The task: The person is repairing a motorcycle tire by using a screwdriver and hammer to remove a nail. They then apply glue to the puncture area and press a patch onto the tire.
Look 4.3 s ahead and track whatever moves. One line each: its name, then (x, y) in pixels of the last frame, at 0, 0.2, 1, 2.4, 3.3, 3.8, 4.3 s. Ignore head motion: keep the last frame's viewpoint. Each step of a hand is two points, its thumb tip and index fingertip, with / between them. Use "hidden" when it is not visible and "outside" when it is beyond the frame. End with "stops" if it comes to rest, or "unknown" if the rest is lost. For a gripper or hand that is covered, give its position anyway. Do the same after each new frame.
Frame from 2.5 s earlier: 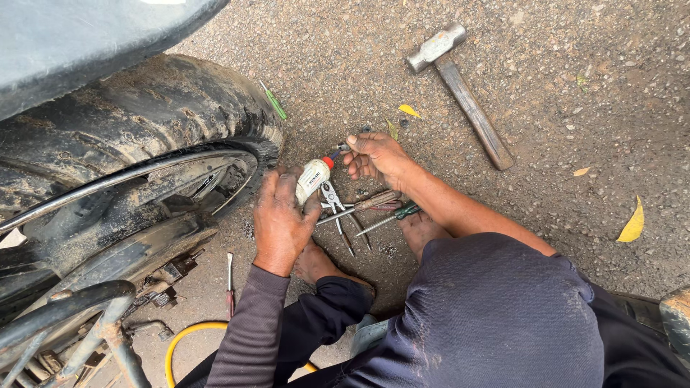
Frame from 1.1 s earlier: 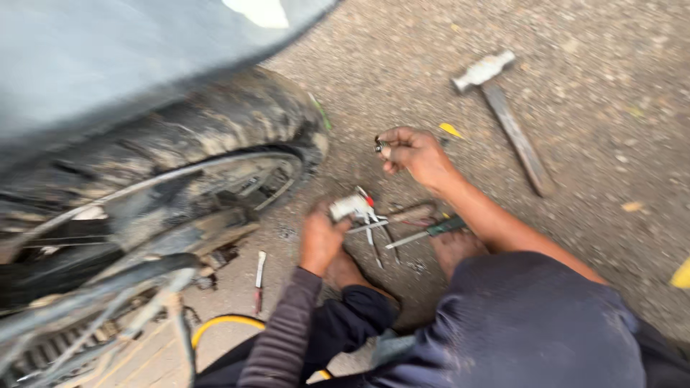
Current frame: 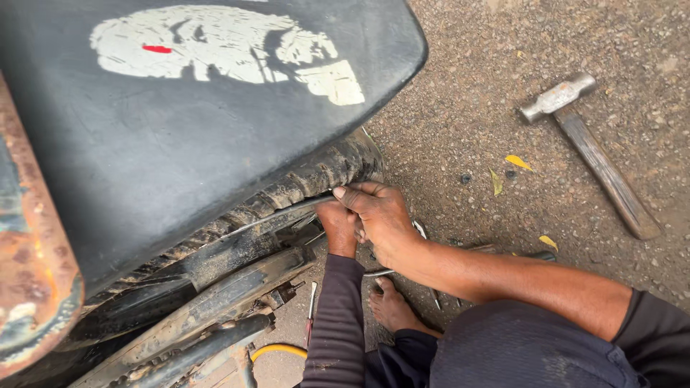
right hand: (340, 192)/(341, 200) (337, 192)/(339, 200) (338, 191)/(335, 200) (333, 186)/(328, 191) (336, 184)/(331, 191) (335, 184)/(338, 192) (330, 206)/(335, 206)

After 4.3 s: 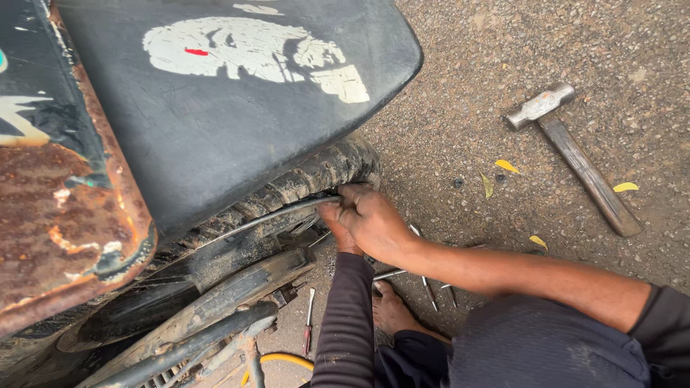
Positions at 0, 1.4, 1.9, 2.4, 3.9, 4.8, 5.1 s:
left hand: (338, 191)/(343, 198) (346, 193)/(346, 200) (349, 190)/(350, 200) (352, 186)/(355, 199) (370, 202)/(340, 183) (331, 187)/(334, 176) (308, 193)/(307, 190)
right hand: (334, 206)/(339, 206) (341, 219)/(331, 195) (346, 230)/(336, 197) (339, 217)/(328, 211) (352, 257)/(336, 217) (365, 244)/(351, 208) (350, 238)/(329, 188)

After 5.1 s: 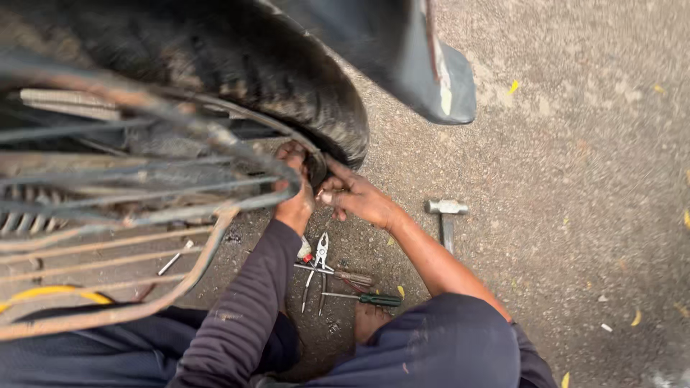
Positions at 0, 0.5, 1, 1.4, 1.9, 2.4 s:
long metal tire lever: (332, 273) (332, 273) (332, 273) (332, 273) (356, 249) (360, 263)
green-handled screwdriver: (362, 297) (362, 297) (362, 297) (349, 273) (370, 275) (370, 275)
left hand: (301, 151)/(300, 149) (298, 143)/(298, 137) (301, 147)/(300, 136) (294, 145)/(292, 138) (294, 144)/(293, 139) (285, 135)/(295, 124)
right hand: (326, 199)/(327, 156) (327, 182)/(322, 146) (341, 191)/(337, 155) (353, 283)/(356, 263) (367, 249)/(377, 245) (332, 221)/(341, 224)

